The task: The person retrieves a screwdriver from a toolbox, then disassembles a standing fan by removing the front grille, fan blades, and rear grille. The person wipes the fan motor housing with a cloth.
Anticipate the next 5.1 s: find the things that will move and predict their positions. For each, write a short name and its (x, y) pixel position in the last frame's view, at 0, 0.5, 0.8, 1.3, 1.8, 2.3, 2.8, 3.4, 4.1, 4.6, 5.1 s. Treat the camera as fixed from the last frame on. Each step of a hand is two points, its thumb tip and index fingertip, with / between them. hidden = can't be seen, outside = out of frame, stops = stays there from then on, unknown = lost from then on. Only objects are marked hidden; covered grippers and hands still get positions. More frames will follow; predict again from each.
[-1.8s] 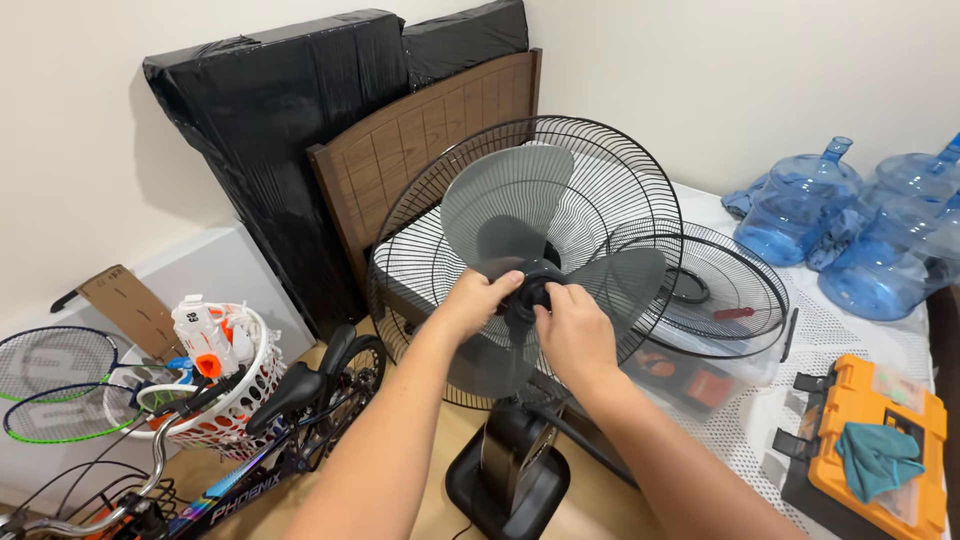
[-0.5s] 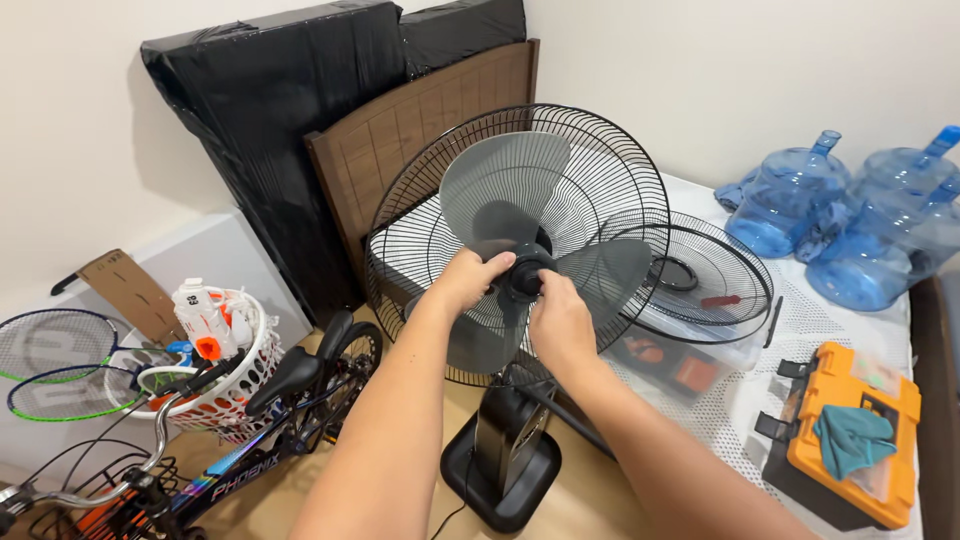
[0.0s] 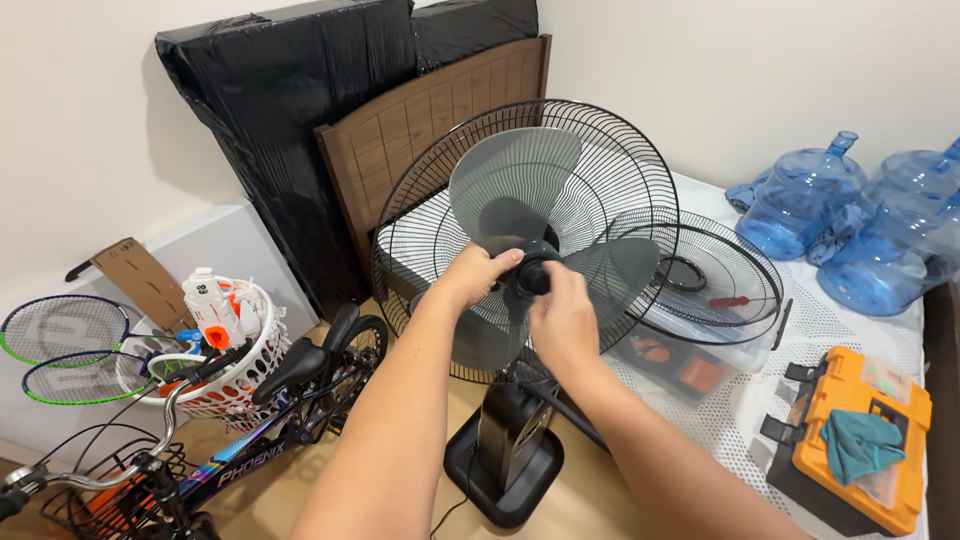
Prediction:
black round blade cap: (534, 276) (536, 277) (539, 277) (542, 274) (579, 286) (578, 257) (746, 235) (714, 276) (722, 263) (716, 295) (716, 295)
left hand: (519, 253)/(524, 245) (521, 255)/(525, 247) (522, 256)/(528, 247) (522, 254)/(528, 245) (519, 256)/(526, 245) (516, 261)/(520, 256) (494, 252)/(479, 247) (645, 372)/(647, 348) (687, 329)/(692, 295) (657, 359)/(654, 339) (511, 281)/(481, 252)
right hand: (540, 293)/(553, 268) (549, 270)/(537, 301) (533, 281)/(558, 275) (539, 281)/(554, 267) (598, 272)/(571, 275) (575, 244)/(571, 239) (737, 237)/(721, 232) (693, 295)/(703, 280) (706, 274)/(711, 260) (726, 164)/(733, 147) (537, 266)/(549, 222)

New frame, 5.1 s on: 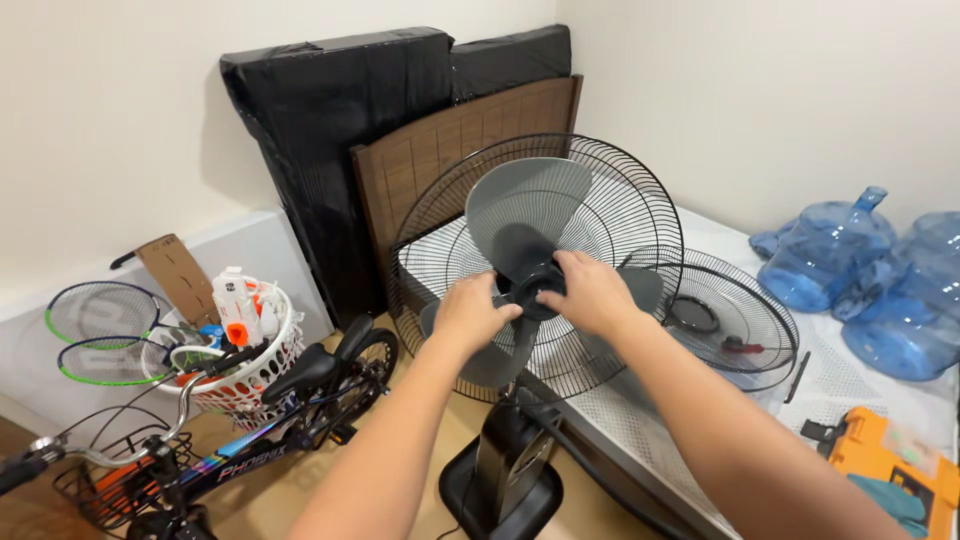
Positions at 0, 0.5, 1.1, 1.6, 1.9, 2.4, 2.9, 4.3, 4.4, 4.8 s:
grey three-blade fan propeller: (535, 288) (528, 294) (535, 313) (589, 302) (708, 237) (713, 238) (685, 298) (691, 292) stops
black grille lock nut: hidden hidden hidden (512, 270) (512, 270) (512, 270) (512, 270) (529, 278) stops
left hand: (516, 308)/(491, 277) (523, 303)/(509, 283) (500, 317)/(506, 284) (488, 284)/(496, 272) (496, 261)/(498, 262) (488, 285)/(490, 288) (488, 302)/(487, 306) (456, 173)/(449, 174) (455, 173)/(452, 180) (459, 176)/(457, 181)
right hand: (542, 296)/(559, 256) (531, 301)/(553, 284) (537, 313)/(557, 293) (592, 304)/(610, 280) (712, 235)/(726, 219) (715, 234)/(720, 243) (690, 292)/(708, 297) (548, 267)/(526, 298) (546, 269)/(524, 300) (538, 264)/(521, 296)

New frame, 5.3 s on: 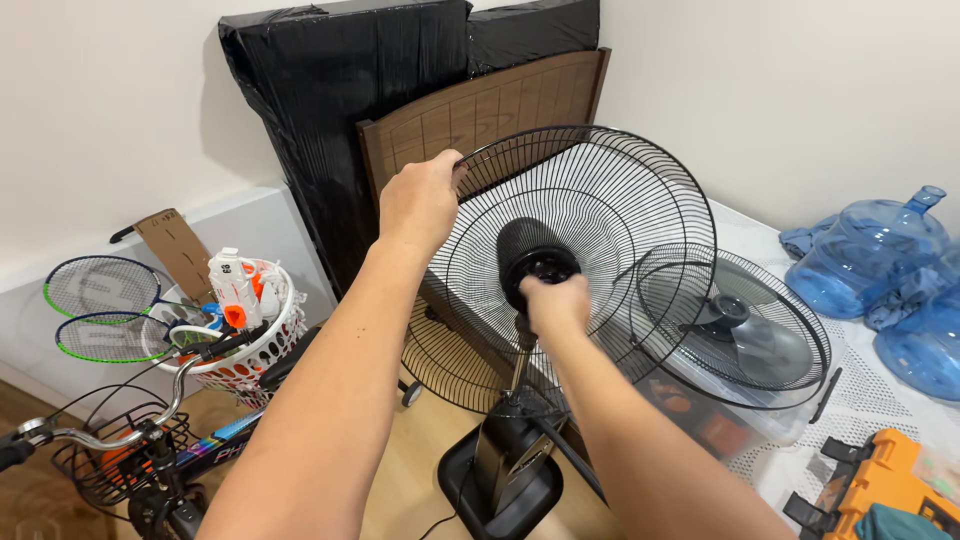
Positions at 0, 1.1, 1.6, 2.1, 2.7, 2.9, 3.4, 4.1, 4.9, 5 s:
left hand: (460, 163)/(459, 168) (458, 164)/(454, 176) (458, 165)/(455, 175) (453, 167)/(450, 177) (452, 164)/(445, 175) (453, 165)/(444, 181) (452, 164)/(445, 177) (451, 164)/(445, 178) (441, 170)/(436, 177) (443, 171)/(437, 175)
right hand: (527, 280)/(554, 280) (547, 274)/(551, 292) (537, 273)/(570, 278) (529, 276)/(567, 278) (527, 277)/(555, 266) (559, 264)/(559, 272) (579, 274)/(553, 292) (580, 271)/(550, 292) (570, 265)/(543, 295) (557, 262)/(546, 287)

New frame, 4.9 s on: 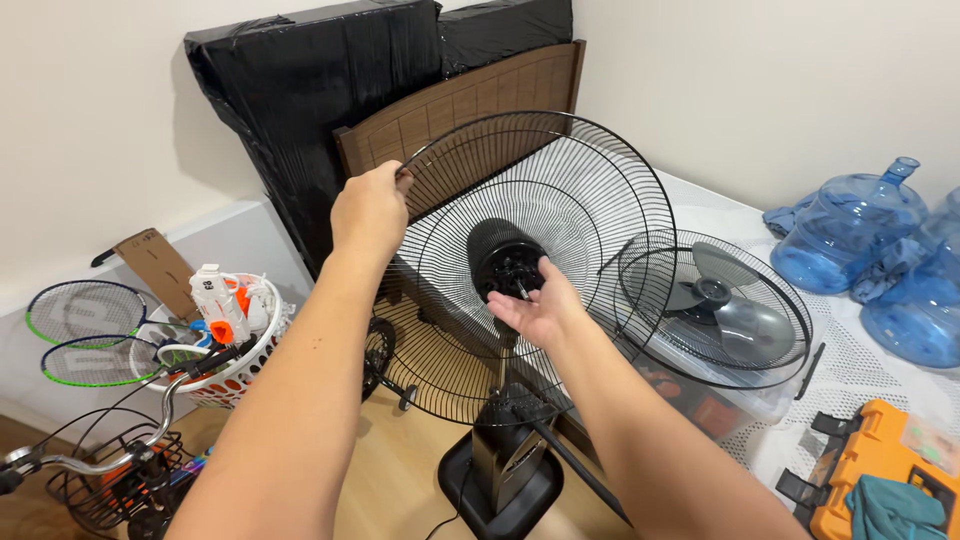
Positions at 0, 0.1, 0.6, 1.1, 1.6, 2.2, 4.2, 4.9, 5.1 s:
black grille lock nut: (514, 278) (514, 274) (513, 278) (516, 278) (517, 280) (517, 283) (719, 306) (719, 334) (719, 334)
black wire rear fan grille: (511, 270) (510, 269) (510, 273) (510, 273) (510, 274) (510, 271) (505, 270) (532, 291) (541, 293)
left hand: (406, 175)/(402, 182) (408, 176)/(404, 180) (409, 177)/(407, 183) (410, 175)/(408, 188) (411, 179)/(410, 190) (411, 177)/(410, 187) (359, 189)/(352, 195) (405, 174)/(401, 181) (414, 171)/(406, 177)
right hand: (546, 261)/(523, 292) (533, 258)/(526, 284) (522, 265)/(520, 281) (562, 263)/(539, 279) (561, 275)/(532, 295) (539, 262)/(521, 281) (695, 317)/(704, 308) (651, 347)/(634, 345) (673, 354)/(655, 351)

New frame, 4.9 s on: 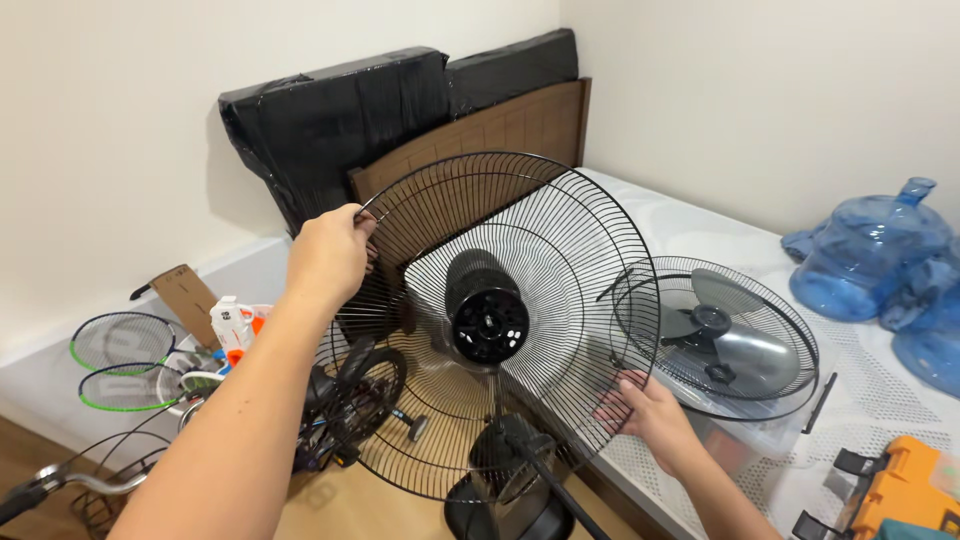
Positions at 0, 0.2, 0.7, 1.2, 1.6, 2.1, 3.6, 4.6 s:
black wire rear fan grille: (490, 326) (500, 326) (621, 293) (679, 299) (679, 301) (684, 307) (715, 316) (715, 316)
teal cleaning cloth: (919, 531) (919, 531) (919, 531) (919, 531) (919, 531) (865, 509) (507, 346) (589, 301)
left hand: (369, 219)/(369, 224) (376, 216)/(373, 221) (486, 195)/(486, 204) (585, 316)/(585, 300) (613, 330)/(609, 322) (628, 338)/(622, 343) (488, 328)/(480, 312) (591, 267)/(585, 277)
right hand: (626, 380)/(612, 378) (647, 388)/(632, 384) (817, 316)/(785, 327) (853, 271)/(819, 289) (862, 347)/(854, 352) (822, 509)/(856, 533) (555, 348)/(542, 338) (614, 329)/(588, 346)

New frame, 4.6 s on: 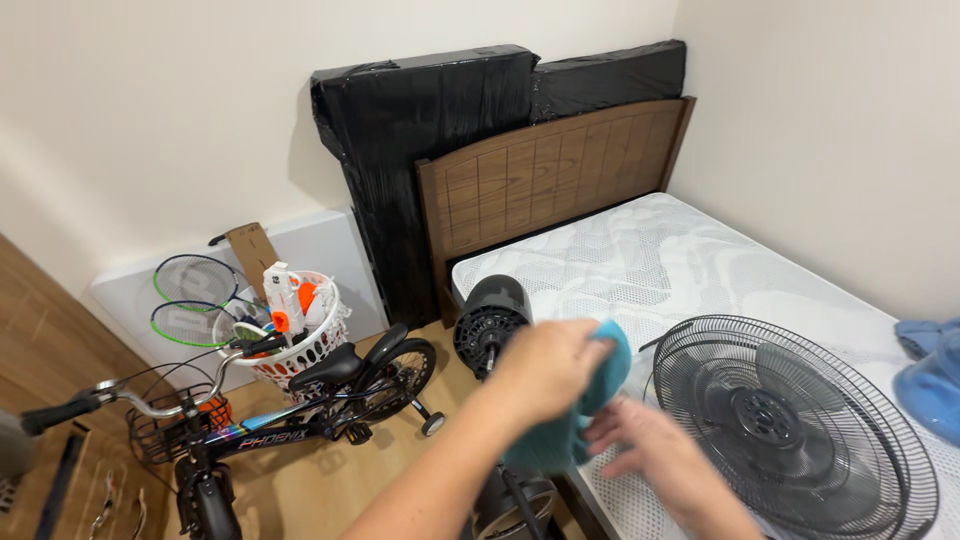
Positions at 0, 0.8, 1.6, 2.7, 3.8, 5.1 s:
teal cleaning cloth: (578, 405) (504, 303) (558, 325) (442, 346) (369, 364) (467, 356)
left hand: (609, 344)/(603, 350) (490, 354)/(495, 340) (499, 342)/(493, 317) (535, 334)/(502, 283) (344, 370)/(384, 341) (474, 347)/(490, 326)
right hand: (630, 405)/(598, 413) (505, 320)/(489, 318) (566, 323)/(535, 322) (533, 287)/(525, 291) (537, 293)/(535, 290) (530, 287)/(525, 285)

